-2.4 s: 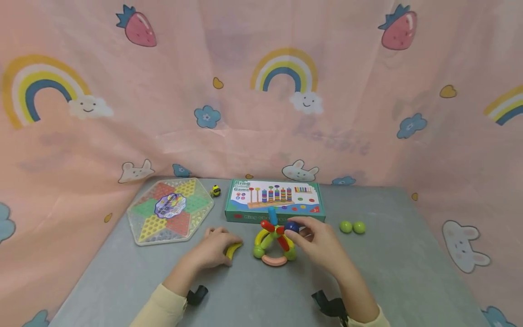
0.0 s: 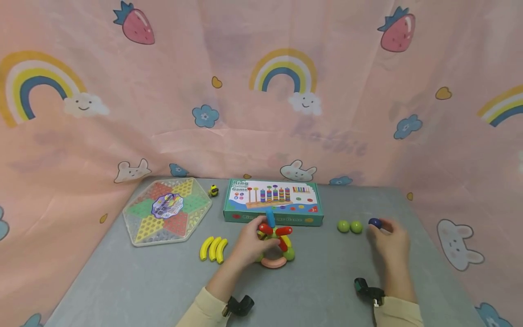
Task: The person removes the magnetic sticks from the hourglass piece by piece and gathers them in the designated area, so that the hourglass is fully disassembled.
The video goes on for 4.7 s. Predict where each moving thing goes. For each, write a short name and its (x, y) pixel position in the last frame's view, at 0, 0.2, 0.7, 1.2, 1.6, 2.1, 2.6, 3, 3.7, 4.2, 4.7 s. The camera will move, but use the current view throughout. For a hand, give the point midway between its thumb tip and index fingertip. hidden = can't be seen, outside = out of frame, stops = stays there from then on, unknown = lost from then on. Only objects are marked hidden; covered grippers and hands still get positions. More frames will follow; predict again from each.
red magnetic stick: (284, 231) (284, 231) (283, 232) (286, 233) (289, 230) (324, 239) (326, 248) stops
blue magnetic stick: (270, 219) (271, 219) (270, 220) (269, 222) (269, 223) (270, 222) (271, 222) (272, 222) (282, 226) (294, 219) (316, 221)
red magnetic stick: (283, 244) (283, 245) (282, 245) (285, 247) (283, 246) (280, 250) (280, 251) (280, 252) (277, 259) stops
pink curved magnetic stick: (274, 263) (274, 264) (274, 264) (278, 268) (278, 268) (269, 269) (270, 269) (266, 269) (261, 266) stops
green magnetic ball: (289, 254) (289, 255) (289, 255) (292, 254) (292, 254) (286, 262) (287, 261) (285, 265) (278, 274) stops
yellow curved magnetic stick: (287, 241) (287, 241) (287, 242) (288, 243) (288, 244) (285, 245) (285, 245) (286, 248) (291, 260) stops
left hand: (284, 227) (284, 228) (283, 231) (284, 236) (284, 237) (281, 235) (281, 235) (282, 236) (285, 240) stops
right hand: (381, 221) (378, 225) (365, 209) (289, 233) (291, 231) (329, 234) (330, 243) (333, 240) (288, 222) (301, 215) (323, 213)

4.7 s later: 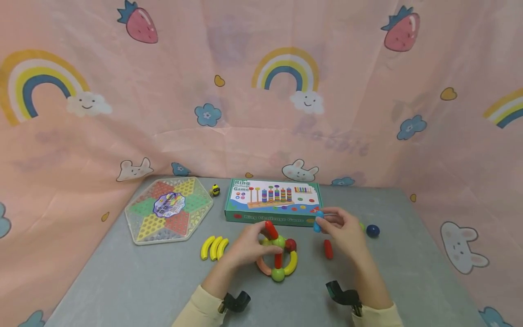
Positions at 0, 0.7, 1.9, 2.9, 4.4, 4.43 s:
blue magnetic stick: (318, 222) (338, 239) (335, 249) stops
red magnetic stick: (271, 230) (274, 226) (281, 226) (289, 229) (330, 227) (332, 228)
red magnetic stick: (278, 260) (266, 258) hidden (270, 243) stops
red magnetic stick: hidden (284, 251) (284, 257) (282, 259) stops
green magnetic ball: (278, 274) (260, 267) hidden hidden hidden hidden
red magnetic ball: (291, 245) (291, 259) (289, 269) (284, 273) (279, 276) (279, 276)
yellow curved magnetic stick: (292, 263) (278, 272) (269, 271) (267, 267) stops
yellow curved magnetic stick: (266, 242) (286, 244) (290, 251) (294, 260) (294, 265) (294, 265)
right hand: (325, 213) (346, 231) (347, 229) (299, 222) (335, 217) (338, 219)

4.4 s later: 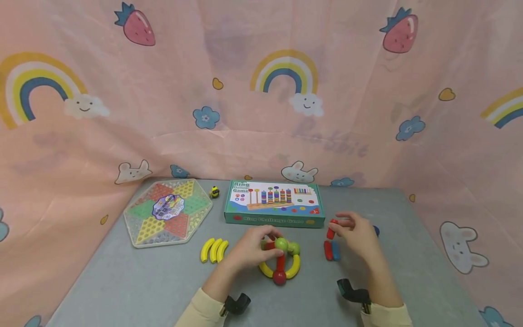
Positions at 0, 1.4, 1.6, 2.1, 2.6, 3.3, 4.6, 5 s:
red magnetic stick: (332, 229) hidden (342, 251) stops
green magnetic ball: (281, 244) (282, 244) (282, 244) (283, 244) (283, 244) (284, 241) (342, 216) (387, 220)
left hand: (291, 244) (286, 250) (288, 249) (289, 250) (288, 252) (280, 249) stops
right hand: (337, 220) (320, 226) (287, 233) (282, 244) (283, 242) (285, 239) (347, 210) (394, 215)

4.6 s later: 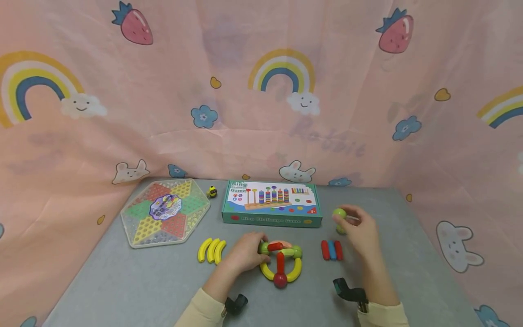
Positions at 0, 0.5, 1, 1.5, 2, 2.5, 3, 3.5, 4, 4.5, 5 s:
green magnetic ball: (339, 215) (384, 219) (385, 231) stops
light green magnetic stick: (287, 253) (287, 253) (287, 253) (287, 253) (287, 256) (287, 255) (284, 248) (315, 234) (349, 249) (345, 253) (345, 254)
red magnetic stick: (275, 246) (275, 246) (275, 246) (275, 246) (275, 247) (276, 246) (274, 245) (275, 246) (274, 247) (279, 247) (284, 253)
pink curved magnetic stick: (283, 243) (283, 243) (283, 243) (283, 243) (286, 246) (286, 247) (286, 249) (286, 250) (286, 249) (292, 253) (295, 263)
green magnetic ball: (264, 248) (264, 248) (264, 249) (265, 248) (264, 248) (266, 247) (265, 248) (265, 246) (266, 246) (271, 246) (282, 248)
green magnetic ball: (296, 252) (296, 252) (296, 252) (296, 252) (297, 256) (297, 257) (296, 259) (296, 260) (296, 261) (299, 267) (295, 282)
red magnetic ball: (280, 281) (280, 281) (280, 281) (280, 281) (276, 282) (275, 282) (275, 283) (271, 281) (270, 282) (269, 281) (267, 273)
yellow curved magnetic stick: (266, 271) (266, 271) (266, 271) (266, 271) (263, 270) (263, 270) (263, 271) (260, 269) (262, 257) (264, 256) (268, 253)
yellow curved magnetic stick: (295, 271) (295, 271) (295, 271) (295, 271) (292, 275) (292, 275) (293, 277) (288, 278) (288, 279) (289, 282) (276, 286)
right hand: (344, 210) (391, 214) (393, 226) (393, 215) (307, 236) (290, 257) (290, 254) (319, 230) (353, 243) (351, 245) (337, 233)

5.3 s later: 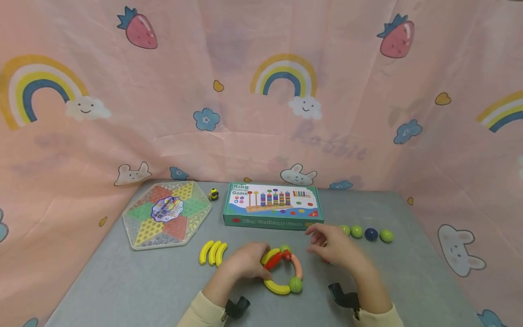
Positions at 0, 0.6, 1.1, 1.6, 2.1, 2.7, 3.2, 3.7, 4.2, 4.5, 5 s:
red magnetic stick: (287, 255) (295, 250) (318, 240) (358, 250) (355, 255) stops
red magnetic stick: (274, 262) (277, 257) (280, 256) (282, 257) (283, 259) (286, 260) (289, 265) (295, 269) (294, 267) (292, 266) (290, 254)
pink curved magnetic stick: (297, 265) (300, 272) (296, 277) (291, 283) (285, 286) (286, 287) (274, 284) (275, 281) (272, 277) (270, 272) (269, 272)
green magnetic ball: (285, 250) (291, 254) (296, 258) (298, 264) (297, 271) (300, 274) (293, 284) (293, 290) (288, 287) (284, 284) (283, 284)
green magnetic ball: (296, 285) (292, 286) (280, 287) (273, 285) (267, 282) (266, 273) (264, 266) (270, 261) (270, 256) (270, 251) (271, 251)
red magnetic ball: (267, 271) (264, 262) (265, 255) (268, 251) (272, 248) (277, 248) (288, 251) (300, 256) (300, 256) hidden hidden
yellow curved magnetic stick: (270, 254) (276, 251) (280, 250) (285, 251) (289, 254) (293, 257) (299, 267) (304, 276) (302, 278) stops
yellow curved magnetic stick: (276, 288) (273, 284) (266, 278) (263, 273) (262, 265) (265, 258) (272, 253) (283, 253) (284, 250) stops
left hand: (279, 263) (278, 264) (276, 256) (276, 256) (276, 255) (281, 264) (276, 259) (273, 255) (281, 256) (280, 249) (280, 250)
right hand: (313, 242) (296, 256) (322, 237) (361, 245) (360, 250) (360, 242) (348, 226) (328, 232) (301, 254) (297, 269) (294, 258)

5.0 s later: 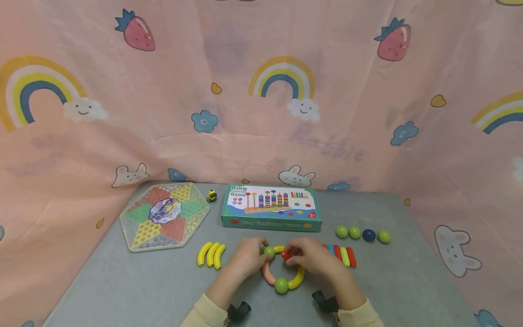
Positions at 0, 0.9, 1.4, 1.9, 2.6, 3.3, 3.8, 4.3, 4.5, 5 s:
red magnetic stick: (288, 255) (348, 231) (361, 256) (360, 261) stops
pink curved magnetic stick: (267, 273) (266, 270) (266, 266) (267, 268) (269, 267) (257, 262) (232, 256) (226, 254) (225, 261) (225, 261)
green magnetic ball: (269, 253) (272, 253) (274, 251) (275, 251) (278, 250) stops
yellow curved magnetic stick: (279, 249) (289, 255) (290, 255) (292, 255) stops
left hand: (278, 251) (277, 256) (275, 262) (278, 270) (281, 268) (270, 265) (244, 259) (241, 255) (252, 250) (289, 290)
right hand: (292, 260) (350, 233) (365, 252) (351, 244) (308, 263) (310, 263) (309, 263) (309, 263) (309, 263) (312, 268)

